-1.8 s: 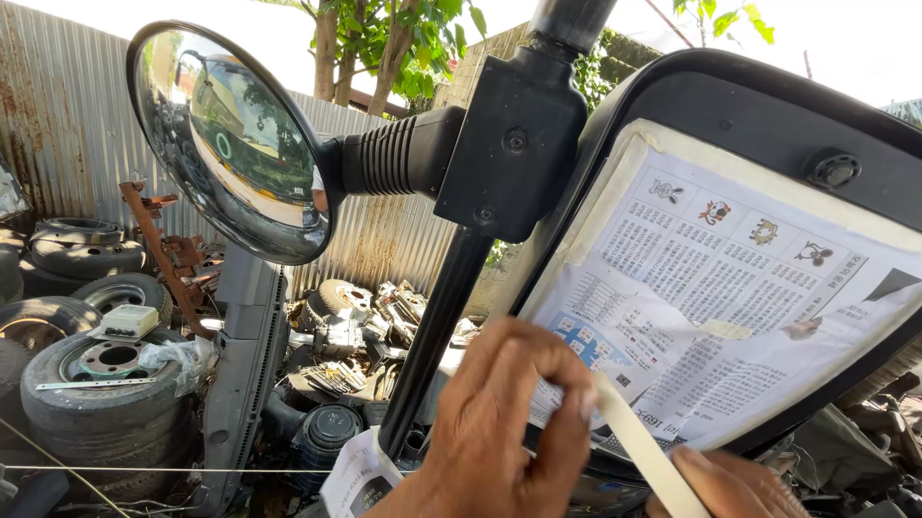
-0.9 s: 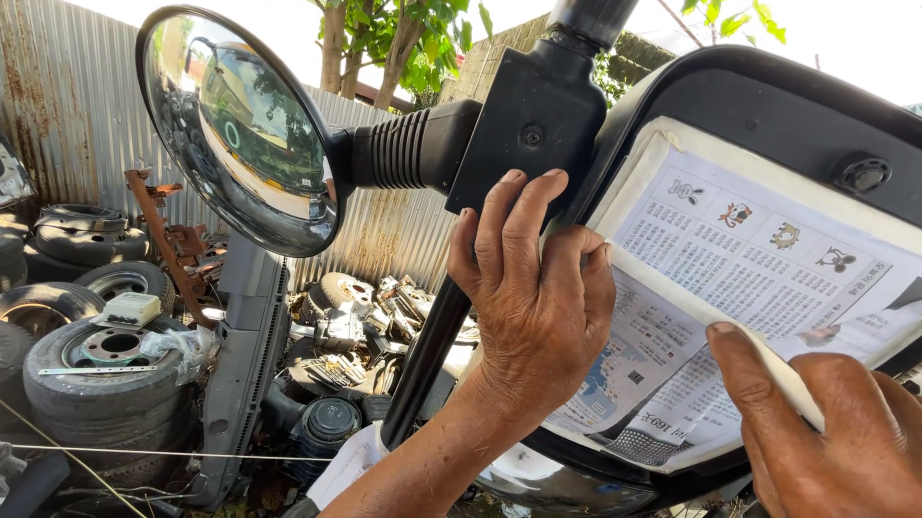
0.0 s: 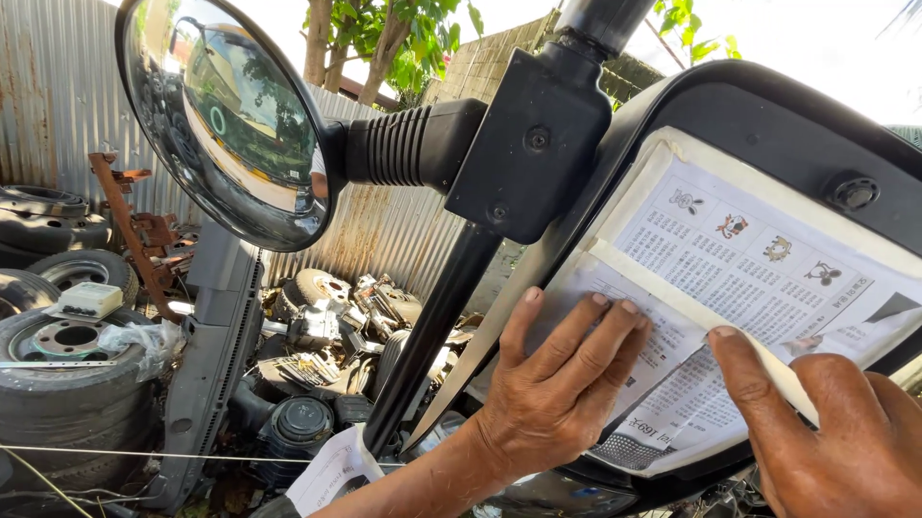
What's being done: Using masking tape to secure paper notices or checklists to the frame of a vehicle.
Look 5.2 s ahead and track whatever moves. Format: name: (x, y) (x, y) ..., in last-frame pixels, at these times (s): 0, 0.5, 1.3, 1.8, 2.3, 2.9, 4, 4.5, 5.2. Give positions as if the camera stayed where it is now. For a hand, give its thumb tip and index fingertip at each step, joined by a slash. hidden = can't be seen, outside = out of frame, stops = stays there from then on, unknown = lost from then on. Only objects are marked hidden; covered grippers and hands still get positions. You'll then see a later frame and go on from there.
roll of masking tape: (795, 393) (765, 366) (744, 359) (780, 410) (850, 433) (853, 461) (815, 503) (723, 487) (546, 456)
left hand: (625, 367)/(635, 336) (647, 388)/(670, 367) (636, 376)/(616, 277) (682, 426)/(709, 319) (683, 428)/(709, 321) (690, 440)/(730, 334) (706, 456)/(730, 329) (673, 471)/(692, 330) outside/(544, 500)
right hand: (745, 414)/(721, 356) (737, 396)/(726, 328) (736, 374)/(724, 319) (764, 472)/(760, 420) (807, 467)/(789, 406) (761, 469)/(761, 405) outside/(837, 465) unknown

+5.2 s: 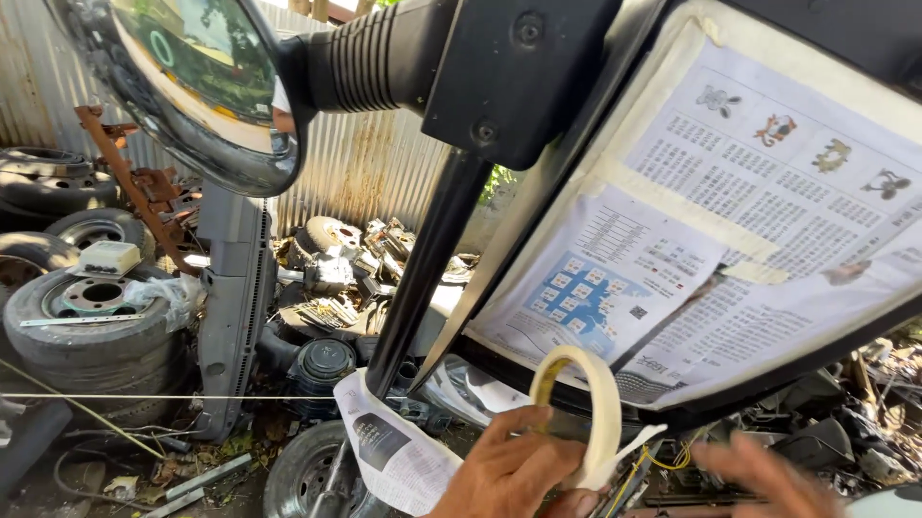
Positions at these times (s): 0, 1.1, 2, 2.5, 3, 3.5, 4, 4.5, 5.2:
roll of masking tape: (576, 417) (545, 428) hidden hidden (530, 421) (513, 492) (501, 503) outside (500, 510)
left hand: (599, 495)/(575, 462) (562, 459)/(554, 487) (577, 438)/(567, 486) (561, 425)/(552, 478) (549, 431)/(547, 483) (557, 411)/(552, 460) (554, 412)/(543, 467) (563, 440)/(546, 492) (563, 420)/(548, 474)
right hand: (792, 464)/(778, 422) (713, 329)/(727, 321) (758, 272)/(763, 266) (791, 295)/(788, 286) (781, 285)/(780, 286) (771, 282)/(773, 280) (779, 279)/(774, 281) (803, 297)/(791, 296) (796, 281)/(794, 279)

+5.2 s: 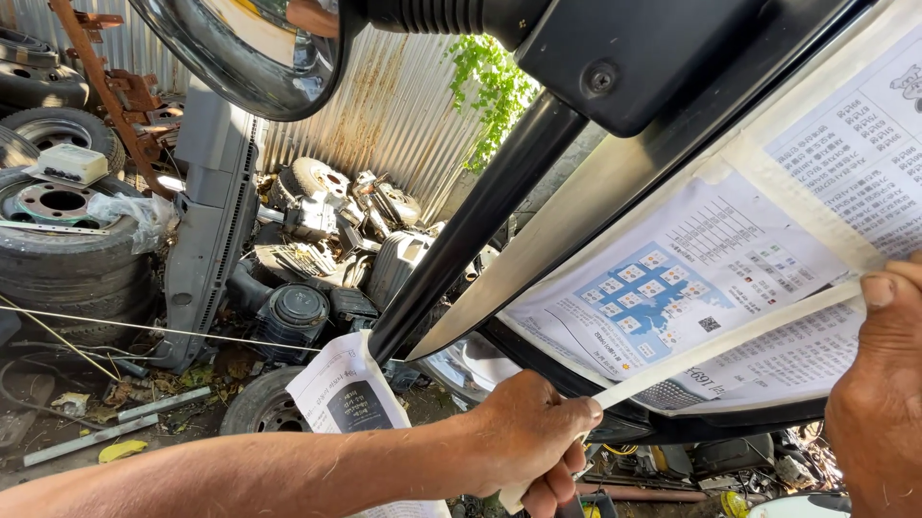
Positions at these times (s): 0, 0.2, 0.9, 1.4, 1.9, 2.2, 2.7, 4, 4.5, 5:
roll of masking tape: (516, 494) (515, 496) (511, 503) (518, 473) (518, 469) (517, 468) (522, 466) (593, 478) (531, 458) (462, 436)
left hand: (589, 412)/(569, 464) (587, 429)/(564, 486) (588, 418)/(569, 473) (584, 392)/(567, 444) (586, 378)/(572, 431) (591, 380)/(573, 421) (593, 375)/(580, 428) (576, 388)/(592, 432) unknown
right hand: (863, 309)/(852, 306) (864, 326)/(854, 318) (863, 302)/(856, 304) (859, 322)/(854, 304) (781, 352)/(872, 355) (637, 361)/(870, 324) (611, 384)/(758, 339) (591, 376)/(708, 316) (614, 377)/(736, 336) (564, 403)/(566, 365)

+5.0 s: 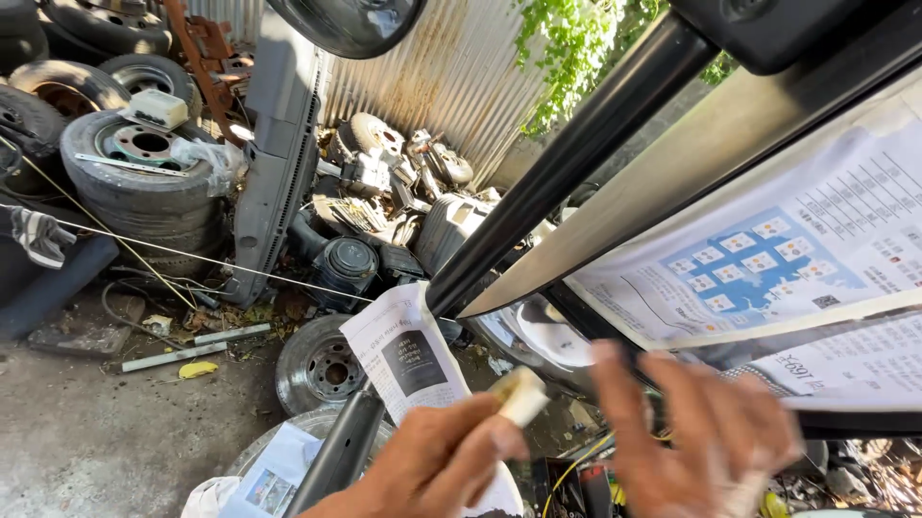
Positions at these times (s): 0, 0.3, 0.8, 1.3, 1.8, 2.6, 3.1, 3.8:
roll of masking tape: (516, 400) (449, 365) (493, 355) (579, 404) (612, 440) (600, 454) (591, 464) (591, 445)
left hand: (517, 451)/(521, 457) (454, 410)/(469, 414) (511, 418)/(511, 403) (602, 473)/(572, 453) (611, 450)/(587, 481) (635, 418)/(621, 464) (633, 393)/(624, 442) (633, 387)/(623, 427)
right hand: (623, 380)/(633, 341) (586, 345)/(569, 294) (596, 368)/(578, 313) (645, 440)/(657, 425) outside outside unknown

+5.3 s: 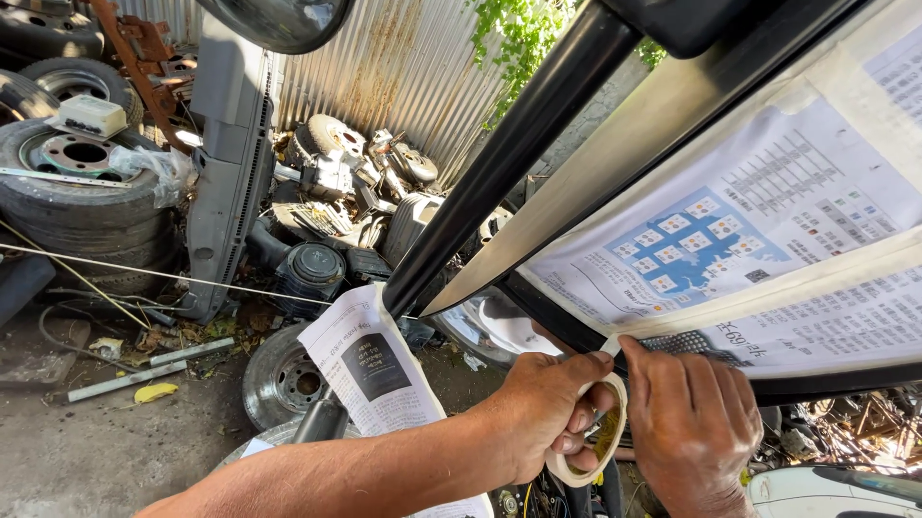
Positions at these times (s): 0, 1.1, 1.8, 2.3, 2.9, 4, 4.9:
roll of masking tape: (588, 430) (548, 404) (559, 390) (586, 377) (594, 407) (577, 447) (573, 446)
left hand: (607, 358)/(602, 401) (557, 407)/(539, 458) (554, 387)/(538, 437) (592, 400)/(572, 436) (597, 430)/(572, 455) (620, 372)/(609, 412) (607, 355)/(609, 400)
right hand: (622, 345)/(658, 374) (653, 356)/(674, 362) (672, 359)/(687, 349) (633, 380)/(620, 354) (905, 267)/(921, 275) (655, 356)/(732, 354) (625, 337)/(674, 351)

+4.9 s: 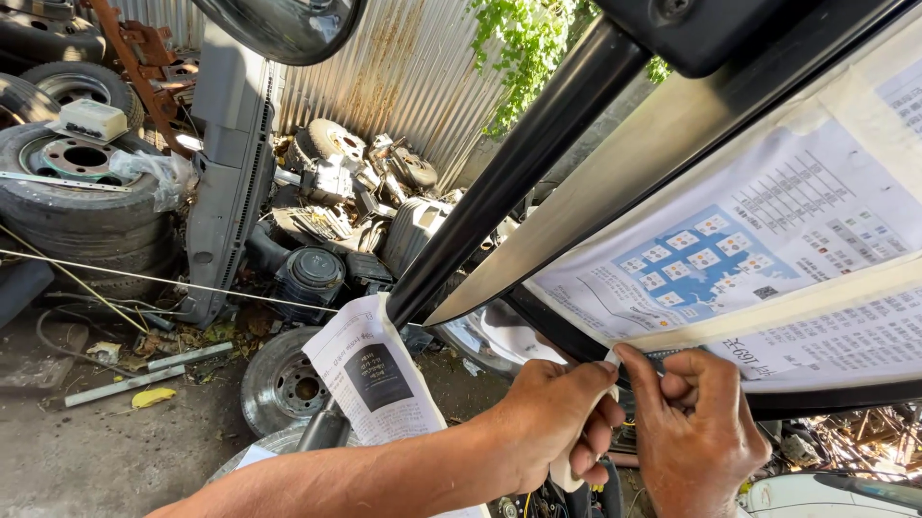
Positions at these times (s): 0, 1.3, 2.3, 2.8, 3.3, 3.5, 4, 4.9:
roll of masking tape: (572, 460) hidden (400, 214) (296, 184) (350, 218) (259, 201) (318, 276) (267, 323)
printed paper sheet with black picture: (377, 381) (377, 381) (377, 381) (377, 381) (377, 381) (377, 381) (416, 402) (410, 418)
right hand: (626, 350)/(675, 365) (616, 372)/(652, 390) (659, 348)/(755, 233) outside (859, 431)/outside (646, 487)/(653, 437) (437, 403)/(438, 385) (444, 429)/(453, 419)

